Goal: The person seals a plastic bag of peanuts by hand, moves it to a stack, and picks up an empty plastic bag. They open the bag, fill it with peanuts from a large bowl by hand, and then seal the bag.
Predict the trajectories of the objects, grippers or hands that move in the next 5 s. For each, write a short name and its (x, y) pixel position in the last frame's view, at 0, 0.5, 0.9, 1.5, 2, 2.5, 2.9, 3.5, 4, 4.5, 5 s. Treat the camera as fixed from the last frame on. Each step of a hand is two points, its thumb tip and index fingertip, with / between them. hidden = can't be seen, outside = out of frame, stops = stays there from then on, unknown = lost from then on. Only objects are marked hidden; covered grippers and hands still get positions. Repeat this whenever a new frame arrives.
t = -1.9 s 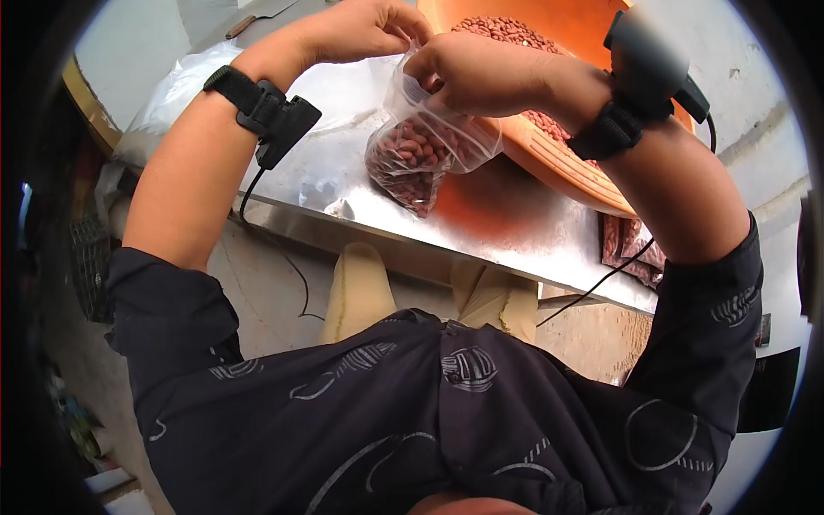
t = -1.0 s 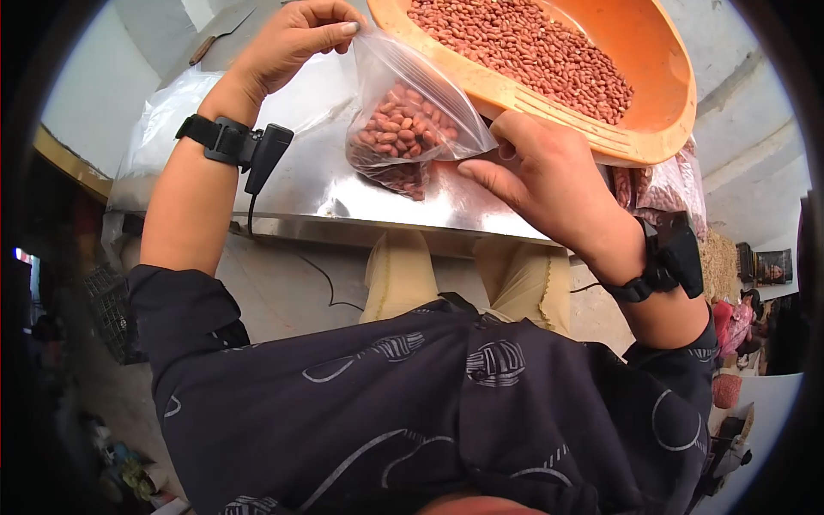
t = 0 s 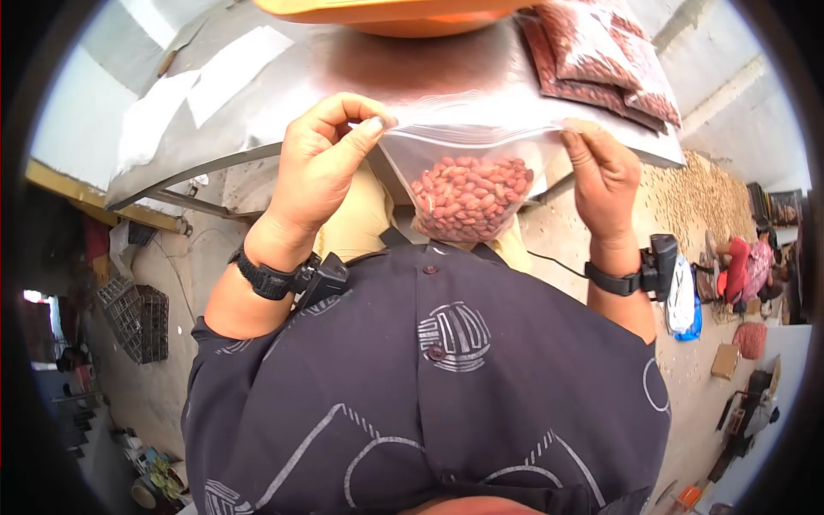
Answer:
clear zip bag full of peanuts: (469, 183) (515, 166) (545, 160) (546, 171) (548, 164) (550, 164) (544, 169) (522, 172) (507, 167) stops
left hand: (380, 120)/(387, 116) (448, 123)/(448, 120) (546, 168)/(550, 145) (548, 163)/(545, 158) (547, 164)/(552, 151) (549, 164)/(552, 156) (544, 162)/(544, 154) (511, 154)/(507, 148) (477, 143)/(469, 139) (450, 134)/(442, 131) (471, 146)/(473, 141)
right hand: (562, 133)/(560, 124) (568, 163)/(565, 160) (561, 168)/(561, 164) (559, 170)/(560, 165) (561, 166)/(560, 161) (563, 168)/(562, 163) (564, 169)/(565, 165) (566, 170)/(566, 166) (570, 170)/(570, 167) (573, 169)/(572, 167) (579, 172)/(577, 163)

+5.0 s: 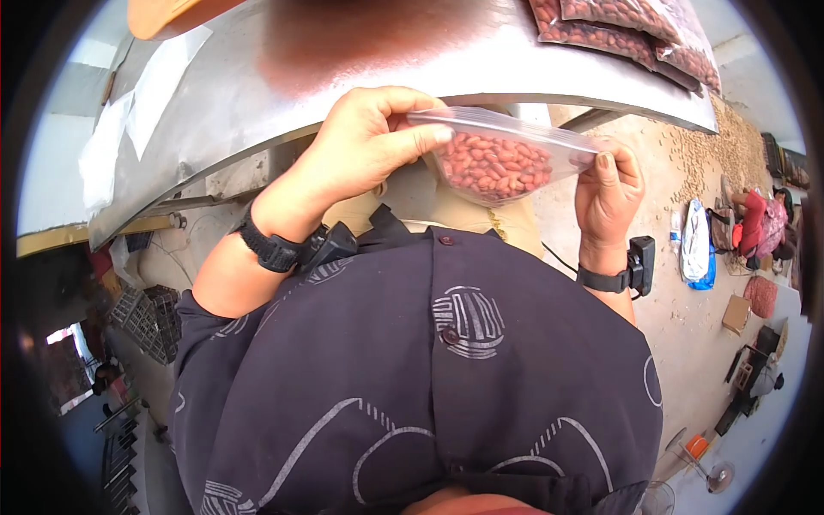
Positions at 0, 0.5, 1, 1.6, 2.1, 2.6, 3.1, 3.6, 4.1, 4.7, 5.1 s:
clear zip bag full of peanuts: (496, 157) (510, 171) (508, 172) (501, 175) (471, 185) (484, 184) (500, 181) (507, 175) (512, 184) (526, 193) (503, 189)
left hand: (443, 137)/(446, 125) (461, 141)/(464, 139) (470, 138)/(462, 140) (468, 154)/(468, 139) (458, 159)/(460, 151) (457, 157)/(455, 154) (453, 150)/(449, 145) (453, 138)/(448, 137) (493, 155)/(513, 116) (509, 165)/(509, 155) (445, 156)/(440, 150)
right hand: (600, 159)/(597, 144) (581, 170)/(583, 159) (579, 159)/(577, 155) (556, 162)/(564, 123) (493, 156)/(496, 151) (532, 159)/(528, 155) (600, 166)/(597, 164) (642, 168)/(643, 167) (573, 166)/(572, 161) (572, 175)/(574, 172) (574, 176)/(578, 178)

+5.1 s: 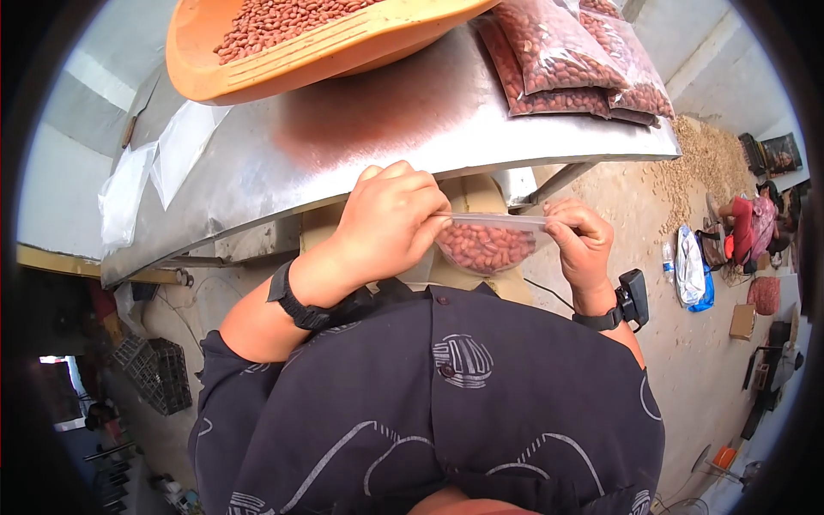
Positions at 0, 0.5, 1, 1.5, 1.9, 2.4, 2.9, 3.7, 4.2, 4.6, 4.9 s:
clear zip bag full of peanuts: (487, 242) (486, 238) (489, 242) (515, 220) (552, 202) (594, 214) (667, 42) outside outside outside outside
left hand: (440, 220)/(436, 216) (419, 214)/(412, 211) (444, 264)/(451, 193) (478, 251)/(486, 182) (539, 257)/(536, 179) (572, 282)/(575, 158) (368, 166)/(371, 107) (342, 170)/(342, 124) stops
right hand: (544, 224)/(547, 225) (553, 222)/(555, 221) (504, 280)/(509, 208) (529, 234)/(532, 202) (603, 222)/(572, 191) (614, 271)/(558, 209) (691, 44)/(676, 22) outside outside outside outside

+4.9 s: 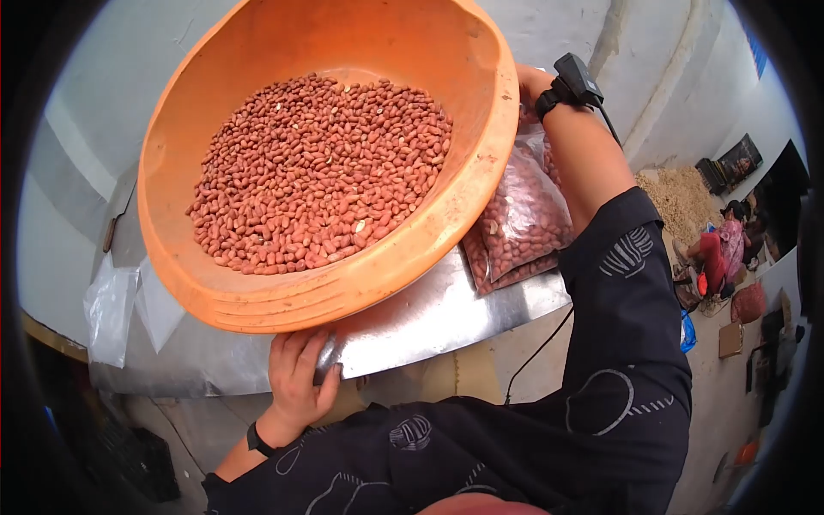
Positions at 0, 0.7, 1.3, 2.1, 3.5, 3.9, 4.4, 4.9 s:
empty clear zip bag: (158, 306) (158, 306) (158, 306) (164, 284) (174, 475) (222, 462) (237, 415) (238, 400)
left hand: (330, 369)/(321, 333) (235, 379)/(231, 375) (185, 307)/(178, 299) (175, 303)/(173, 303) (131, 458)/(115, 428) (176, 433)/(171, 407) (183, 363)/(193, 365) (190, 338)/(196, 341)
right hand: (476, 72)/(472, 75) (433, 364)/(426, 356) (381, 357)/(375, 352) (387, 347)/(383, 343) (263, 426)/(249, 378) (279, 403)/(269, 377) (301, 369)/(298, 346) (303, 362)/(302, 333)

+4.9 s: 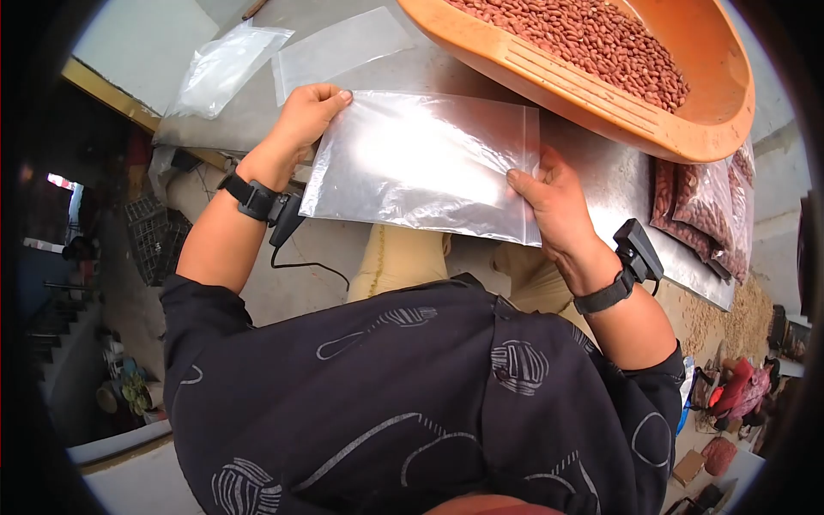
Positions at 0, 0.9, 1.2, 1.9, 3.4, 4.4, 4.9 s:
empty clear zip bag: (422, 165) (415, 157) (413, 152) (421, 152) (364, 165) (356, 91) (346, 33)
left hand: (349, 97)/(351, 105) (489, 127)/(486, 140) (479, 133)/(480, 142) (483, 131)/(474, 143) (292, 67)/(309, 87) (320, 44)/(329, 59) (274, 29)/(293, 30)
right hand: (508, 172)/(512, 149) (486, 165)/(483, 144) (482, 163)/(482, 148) (492, 155)/(487, 159) (481, 155)/(479, 99) outside (502, 37)/(482, 25)

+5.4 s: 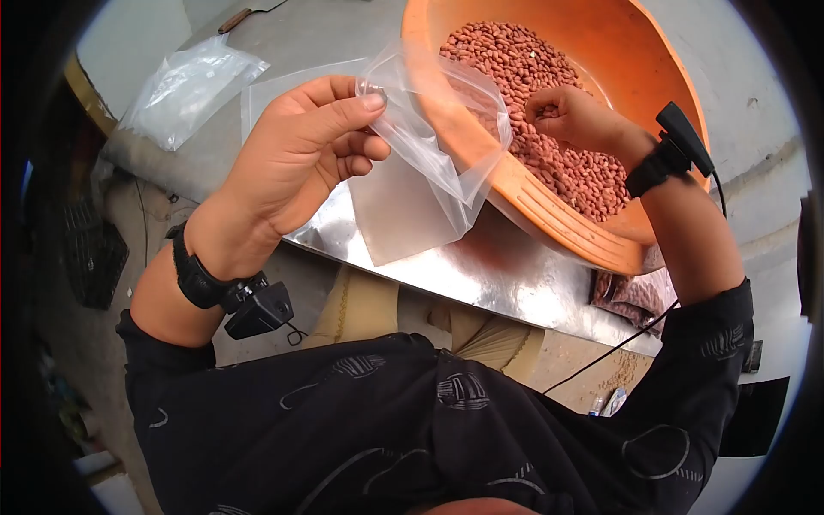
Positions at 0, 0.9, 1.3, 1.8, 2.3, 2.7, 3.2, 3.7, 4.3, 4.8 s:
empty clear zip bag: (422, 154) (390, 246) (373, 228) (405, 169) (422, 147) (423, 142) (431, 154) (420, 188) (402, 200) (420, 169)
left hand: (366, 92)/(377, 97) (376, 128)/(388, 115) (350, 116)/(370, 107) (338, 70)/(362, 62) (350, 78)/(374, 71) (358, 79)/(382, 75) (367, 70)/(389, 71) (372, 76)/(389, 77) (356, 86)/(373, 89) (350, 93)/(378, 81)
right hand: (537, 125)/(532, 125) (410, 173)/(414, 174) (414, 167)/(403, 152) (499, 27)/(483, 21) (555, 125)/(555, 100) (493, 130)/(498, 106) (519, 126)/(526, 126) (385, 67)/(396, 65) (419, 107)/(421, 95) (617, 171)/(615, 145)

